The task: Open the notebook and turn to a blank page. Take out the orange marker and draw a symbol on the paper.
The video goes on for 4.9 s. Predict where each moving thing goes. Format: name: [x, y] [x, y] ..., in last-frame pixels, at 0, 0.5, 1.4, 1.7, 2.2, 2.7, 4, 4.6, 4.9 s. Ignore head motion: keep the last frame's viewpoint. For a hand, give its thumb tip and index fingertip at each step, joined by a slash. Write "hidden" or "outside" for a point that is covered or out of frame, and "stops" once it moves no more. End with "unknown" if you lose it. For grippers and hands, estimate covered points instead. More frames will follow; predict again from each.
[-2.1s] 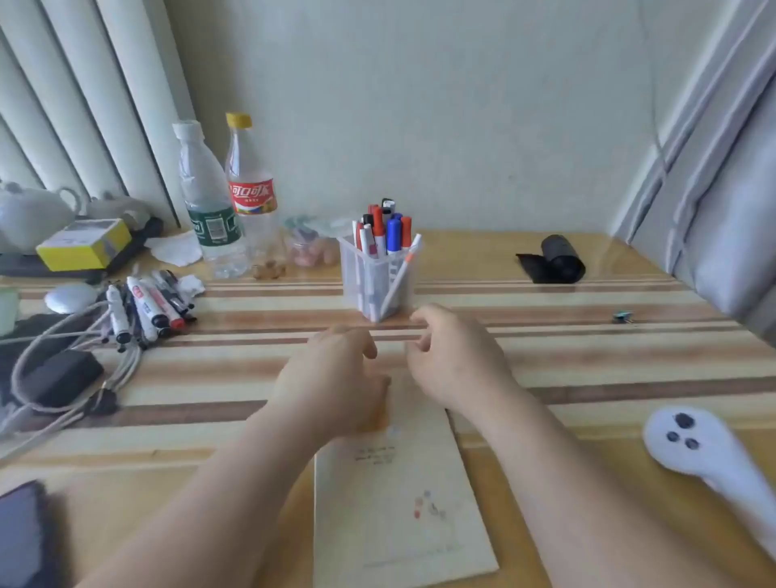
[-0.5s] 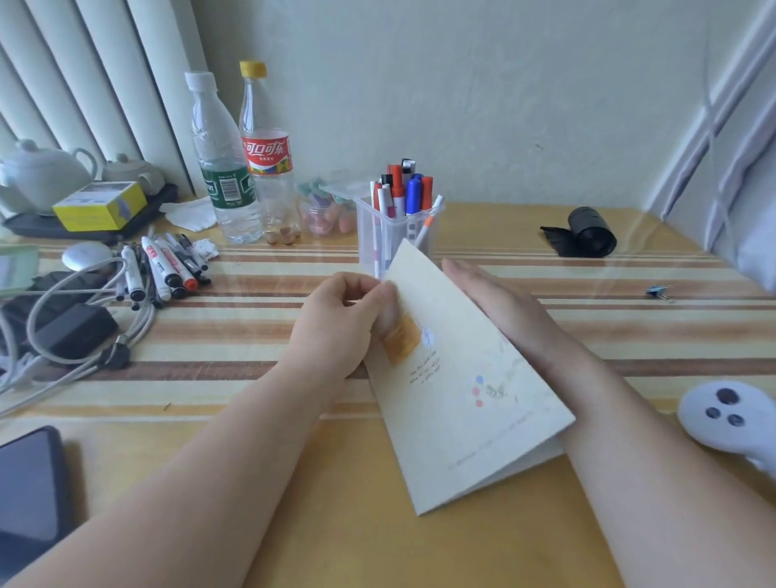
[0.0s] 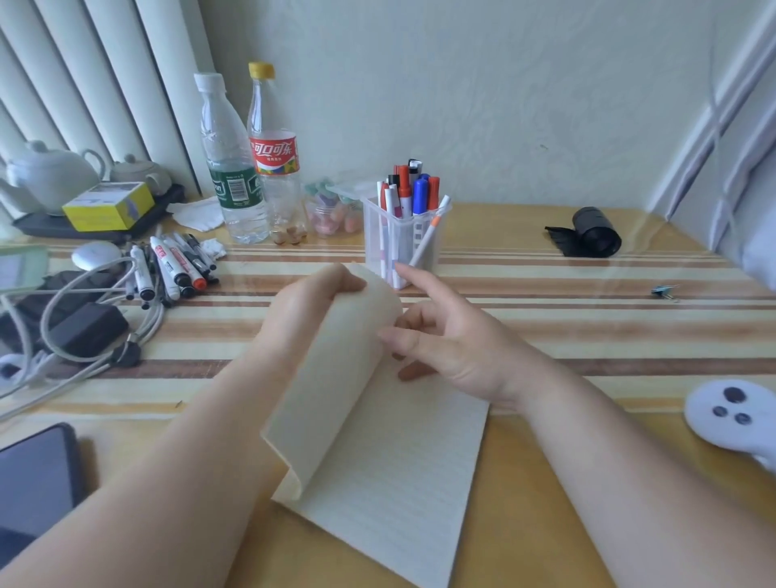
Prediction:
cream lined notebook: [382, 430] [426, 407] [441, 371] [418, 373] [428, 375] [421, 395] [404, 409] stops
slim white marker with orange band: [427, 238] [427, 238] [427, 238] [427, 238] [427, 238] [427, 238] [428, 232] [406, 276] [443, 298]
right hand: [374, 340]/[390, 264] [385, 329]/[400, 269] [442, 328]/[439, 267] [431, 364]/[391, 303] [432, 390]/[430, 309] [425, 414]/[421, 304] [453, 175]/[455, 200] [436, 327]/[440, 332] [450, 291]/[453, 322]

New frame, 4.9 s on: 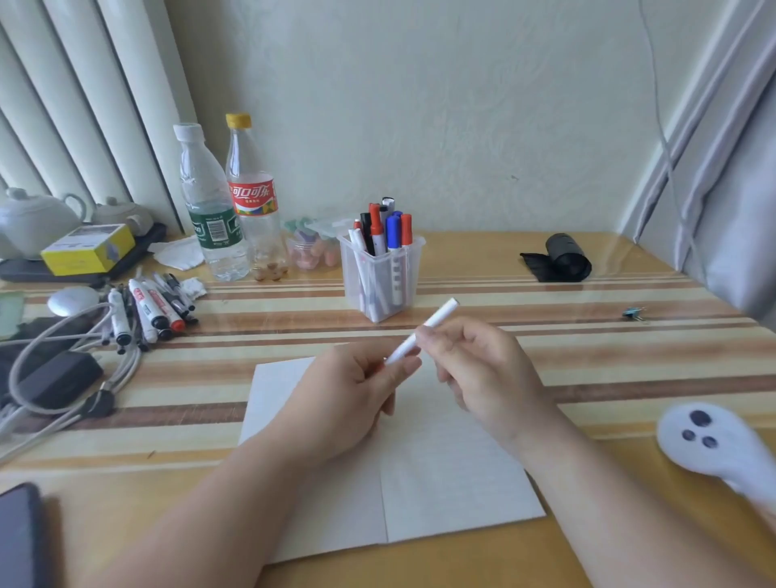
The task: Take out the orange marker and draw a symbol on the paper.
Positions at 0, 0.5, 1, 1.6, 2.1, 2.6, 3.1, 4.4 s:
cream lined notebook: [386, 449] [386, 449] [386, 449] [376, 505] [402, 514] stops
slim white marker with orange band: [416, 336] [450, 342] [499, 314] [484, 336] [464, 357] [450, 366] [453, 364] [447, 365]
small white marker cap: hidden hidden [372, 348] [391, 348] [394, 441] hidden hidden hidden
left hand: [413, 352]/[409, 386] [402, 347]/[396, 383] [388, 348]/[381, 380] [404, 412]/[386, 433] [395, 412]/[375, 440] [382, 409]/[394, 402] [392, 429]/[398, 403] [417, 442]/[401, 396]
right hand: [420, 331]/[426, 359] [418, 342]/[422, 354] [477, 306]/[476, 318] [441, 348]/[437, 353] [428, 378]/[420, 385] [422, 401]/[419, 402] [416, 397]/[416, 400] [420, 397]/[423, 402]

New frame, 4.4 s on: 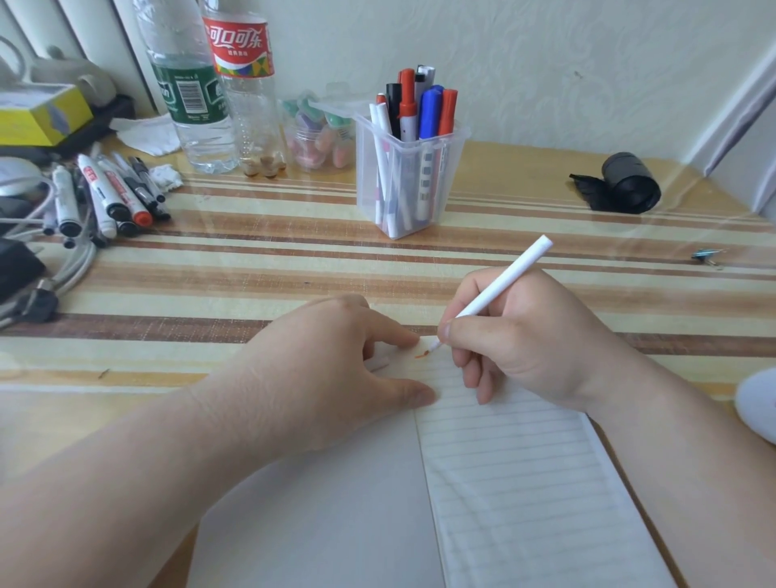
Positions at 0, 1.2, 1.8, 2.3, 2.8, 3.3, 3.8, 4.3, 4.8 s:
slim white marker with orange band: [490, 295] [487, 304] [488, 303] [505, 287] [509, 281] [496, 280] [494, 264] [531, 222] [477, 263]
small white marker cap: hidden hidden hidden [390, 337] [406, 323] [408, 306] [419, 295] hidden hidden
left hand: [446, 386]/[425, 328] [448, 393]/[424, 334] [449, 396]/[426, 333] [389, 334]/[398, 296] [408, 328]/[415, 292] [421, 308]/[422, 319] [424, 296]/[417, 319] [456, 360]/[413, 270] [444, 411]/[396, 294]
right hand: [450, 331]/[455, 337] [437, 339]/[445, 348] [446, 341]/[450, 349] [468, 298]/[459, 302] [472, 294]/[475, 303] [468, 288]/[464, 294] [467, 273]/[454, 285] [505, 243]/[502, 273] [481, 285]/[493, 279]

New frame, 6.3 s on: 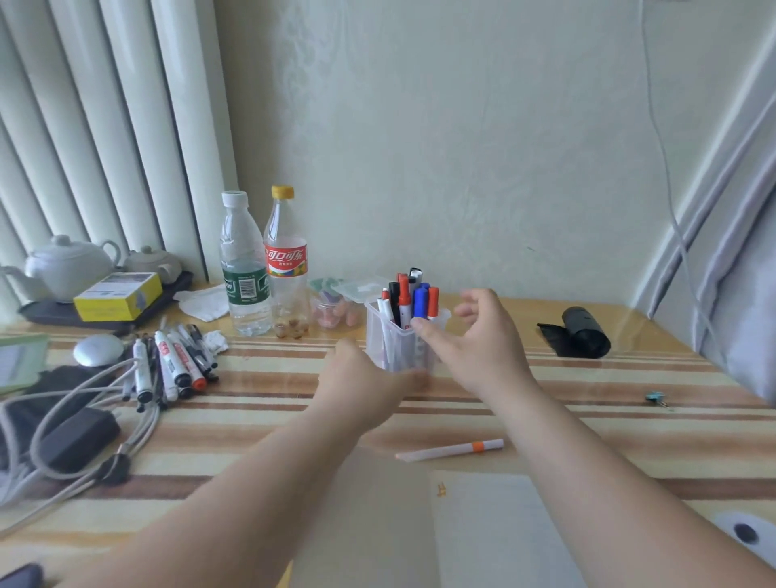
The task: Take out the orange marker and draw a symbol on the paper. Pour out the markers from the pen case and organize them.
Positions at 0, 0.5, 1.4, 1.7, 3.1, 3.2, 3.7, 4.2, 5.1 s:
slim white marker with orange band: [451, 451] [451, 451] [451, 451] [451, 451] [451, 451] [451, 451] [451, 451] [451, 451] [452, 367]
clear plastic pen case: [403, 339] [407, 327] [439, 376] [458, 368] [388, 358] [384, 356] [380, 353] [387, 356] [387, 356]
bunch of assorted markers: [410, 306] [425, 296] [450, 375] [467, 370] [470, 374] [474, 369] [464, 354] [475, 365] [462, 396]
left hand: [429, 371]/[360, 340] [439, 349]/[401, 327] [422, 396]/[448, 320] [444, 395]/[459, 316] [408, 378]/[350, 327] [407, 376]/[348, 330] [398, 381]/[343, 330] [434, 430]/[435, 420] [417, 375]/[418, 376]
right hand: [413, 320]/[458, 294] [396, 302]/[447, 265] [475, 343]/[458, 344] [490, 351]/[474, 364] [514, 353]/[514, 374] [518, 349]/[528, 370] [512, 335]/[509, 358] [521, 346]/[517, 368] [484, 379]/[487, 363]

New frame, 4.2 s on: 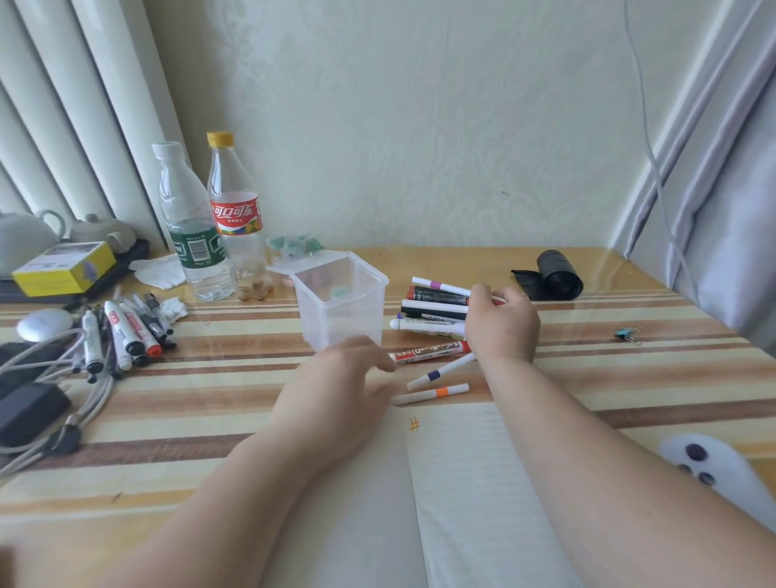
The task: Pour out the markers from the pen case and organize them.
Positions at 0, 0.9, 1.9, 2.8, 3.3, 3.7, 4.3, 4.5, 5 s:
slim white marker with orange band: [421, 396] [400, 312] [282, 224] hidden hidden hidden hidden hidden hidden
bunch of assorted markers: [439, 313] [425, 345] [425, 337] [426, 336] [425, 342] [426, 342] [426, 342] [426, 342] [447, 368]
slim white marker with pink band: hidden hidden hidden hidden [422, 362] [427, 367] [448, 283] [429, 297] [459, 335]
slim white marker with blue band: [443, 371] [443, 371] [443, 371] [443, 371] [443, 371] [443, 371] [443, 371] [443, 371] [413, 475]
left hand: [394, 379]/[395, 369] [371, 324]/[371, 325] [312, 231]/[294, 208] [336, 225]/[340, 227] [419, 489]/[402, 406] [421, 484]/[395, 399] [422, 471]/[403, 405] [426, 455]/[412, 401] [456, 384]/[425, 387]
right hand: [486, 291]/[483, 313] [448, 326]/[453, 311] [425, 347]/[436, 319] [424, 346]/[438, 315] [436, 372]/[449, 361] [450, 374]/[454, 378] [455, 290]/[460, 306] [440, 302]/[443, 318] [474, 342]/[471, 364]

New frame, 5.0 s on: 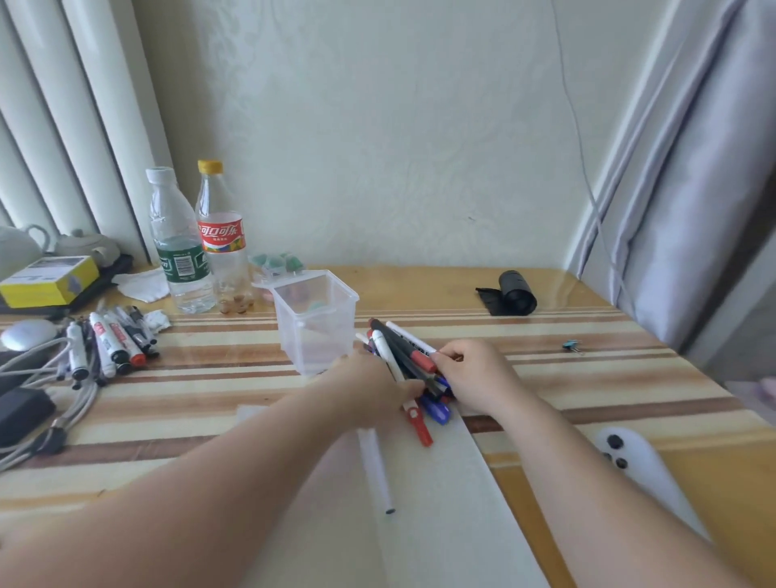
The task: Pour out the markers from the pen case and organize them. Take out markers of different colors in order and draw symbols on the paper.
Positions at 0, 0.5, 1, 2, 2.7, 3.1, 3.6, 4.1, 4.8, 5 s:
cream lined notebook: [378, 509] [378, 509] [378, 509] [378, 509] [378, 509] [378, 509] [378, 509] [378, 509] [315, 560] [329, 565]
bunch of assorted markers: [410, 373] [403, 371] [405, 374] [412, 375] [389, 367] stops
slim white marker with pink band: [422, 344] [427, 342] [426, 349] [438, 352] [418, 336] [357, 389] [398, 390] [405, 380] [426, 390] [402, 412]
slim white marker with blue band: [377, 467] [388, 498] [372, 455] [343, 378] [348, 401] stops
left hand: [418, 388]/[391, 392] [412, 569]/[416, 414] [419, 440]/[400, 382] [461, 432]/[412, 361] [320, 395]/[304, 429] [332, 386]/[336, 388] [340, 390]/[359, 406] [363, 400]/[363, 448] [309, 422]/[278, 446] [311, 432]/[278, 456]
right hand: [435, 351]/[432, 371] [444, 344]/[437, 361] [443, 350]/[437, 369] [457, 349]/[453, 369] [437, 333]/[429, 347] [387, 376]/[394, 413] [361, 415]/[360, 419] [376, 382]/[386, 399] [389, 412]/[395, 416] [365, 439]/[364, 447]

